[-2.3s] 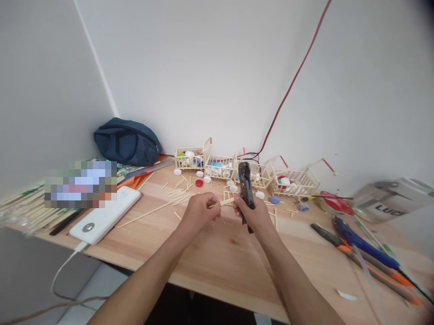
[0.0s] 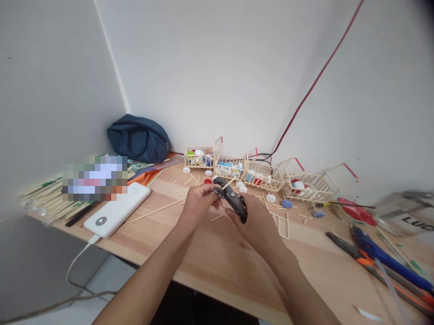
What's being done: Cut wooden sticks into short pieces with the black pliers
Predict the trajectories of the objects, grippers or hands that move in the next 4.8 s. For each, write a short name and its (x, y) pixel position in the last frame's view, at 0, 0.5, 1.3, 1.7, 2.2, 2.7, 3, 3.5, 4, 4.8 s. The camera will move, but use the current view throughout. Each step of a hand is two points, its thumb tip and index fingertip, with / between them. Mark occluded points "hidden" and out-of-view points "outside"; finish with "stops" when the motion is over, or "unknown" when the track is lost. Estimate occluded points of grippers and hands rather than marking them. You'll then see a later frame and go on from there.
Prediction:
black pliers: (234, 200) (233, 201) (229, 205) (226, 206) (218, 213) (257, 197) (257, 198) (254, 198) (254, 199) (262, 195)
long wooden stick: (160, 209) (160, 209) (160, 209) (160, 209) (160, 209) (160, 209) (160, 209) (137, 218) (185, 228) (222, 230)
short wooden measuring stick: (218, 218) (218, 218) (218, 218) (218, 218) (218, 218) (218, 218) (218, 218) (218, 218) (218, 218) (241, 211)
partly cut wooden stick: (226, 185) (226, 187) (224, 190) (220, 190) (211, 199) (185, 197) (180, 199) (180, 199) hidden hidden
left hand: (222, 192)/(222, 198) (224, 193)/(219, 194) (223, 197)/(212, 192) (220, 198)/(208, 192) (211, 207)/(199, 198) (183, 198)/(184, 200) (168, 190)/(174, 188) (167, 201)/(171, 202) (211, 223)/(215, 225) (235, 215)/(239, 221)
right hand: (231, 210)/(234, 201) (229, 211)/(233, 205) (227, 214)/(235, 220) (223, 214)/(230, 224) (218, 223)/(224, 233) (248, 198)/(247, 211) (249, 199)/(248, 213) (246, 200)/(247, 213) (244, 201)/(244, 212) (247, 204)/(246, 203)

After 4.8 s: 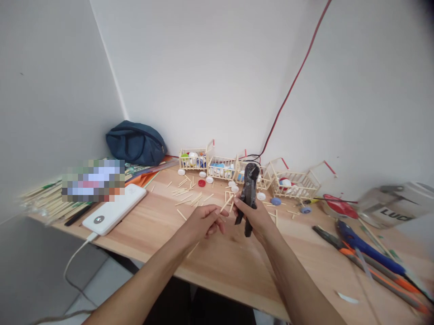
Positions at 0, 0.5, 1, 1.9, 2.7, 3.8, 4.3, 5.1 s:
long wooden stick: (212, 224) (215, 234) (215, 233) (210, 231) (217, 218) (221, 213) (220, 213) (223, 208)
left hand: (224, 209)/(228, 216) (230, 215)/(233, 214) (230, 209)/(232, 216) (225, 213)/(228, 217) (222, 214)/(225, 225) (224, 210)/(227, 217) (222, 210)/(224, 219) (222, 211)/(225, 221)

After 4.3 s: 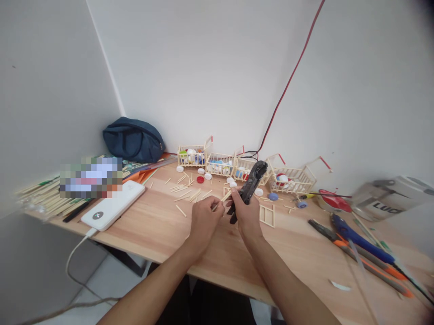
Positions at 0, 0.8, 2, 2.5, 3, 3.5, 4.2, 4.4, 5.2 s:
black pliers: (250, 187) (249, 186) (226, 200) (222, 199) (221, 200) (218, 202) (214, 204) (213, 204) (212, 201)
long wooden stick: (218, 208) (221, 203) (205, 185) (204, 191) (204, 193) (204, 196) (200, 197) stops
left hand: (220, 205)/(222, 213) (221, 205)/(223, 215) (207, 188)/(209, 195) (206, 195)/(210, 199) (208, 194)/(211, 200) (209, 194)/(208, 202) (205, 197)/(204, 203) (203, 198)/(203, 203) (198, 196)/(197, 208)
right hand: (233, 188)/(233, 192) (234, 188)/(234, 191) (222, 208)/(224, 199) (219, 209)/(221, 203) (219, 210)/(224, 209) (217, 211)/(225, 217) (213, 212)/(219, 221) (212, 212)/(218, 222) (210, 208)/(216, 217)

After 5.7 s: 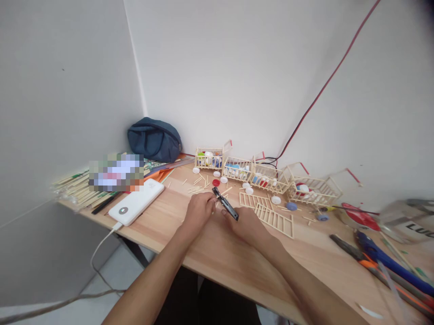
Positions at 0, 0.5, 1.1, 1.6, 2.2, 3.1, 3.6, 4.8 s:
black pliers: (227, 205) (226, 205) (227, 205) (225, 206) (248, 200) (259, 188) (256, 189) (260, 189)
long wooden stick: (216, 200) (215, 201) (216, 202) (215, 202) (210, 195) (228, 201) (227, 214) (230, 210)
left hand: (216, 199)/(215, 211) (214, 200)/(213, 212) (216, 202)/(214, 214) (214, 201)/(213, 213) (210, 196)/(213, 200) (242, 193)/(236, 204) (244, 201)/(242, 212) (239, 205)/(237, 213)
right hand: (225, 211)/(231, 223) (223, 212)/(230, 224) (225, 212)/(231, 227) (223, 213)/(230, 224) (241, 201)/(240, 213) (246, 197)/(243, 198) (242, 197)/(242, 200) (247, 195)/(246, 197)

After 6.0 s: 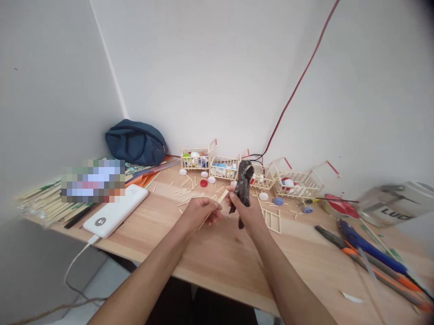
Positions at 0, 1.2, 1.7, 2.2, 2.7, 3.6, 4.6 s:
black pliers: (243, 188) (244, 188) (237, 188) (237, 199) (225, 204) (224, 206) (214, 201)
long wooden stick: (213, 209) (216, 207) (209, 198) (202, 190) (209, 189) (212, 195) (207, 190)
short wooden measuring stick: (223, 196) (224, 200) (208, 212) stops
left hand: (221, 203)/(222, 210) (218, 208)/(218, 210) (206, 204)/(208, 205) (205, 190)/(203, 193) (210, 193)/(205, 194) (213, 200)/(206, 200) (206, 196)/(203, 197)
right hand: (232, 194)/(229, 190) (231, 194)/(230, 196) (226, 192)/(226, 194) (232, 208)/(235, 209) (222, 214)/(224, 209) (220, 216)/(225, 213) (214, 209)/(220, 217)

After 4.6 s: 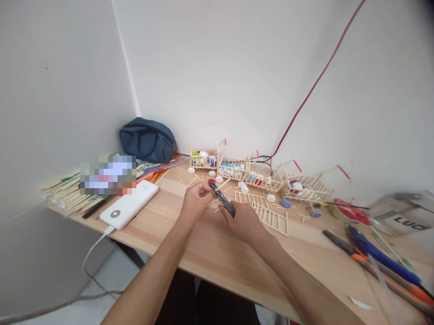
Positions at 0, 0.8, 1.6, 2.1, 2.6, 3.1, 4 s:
right hand: (223, 207)/(228, 216) (222, 209)/(228, 215) (228, 205)/(234, 203) (227, 206)/(233, 205) (224, 207)/(230, 212) (222, 207)/(226, 219) (217, 205)/(225, 224)

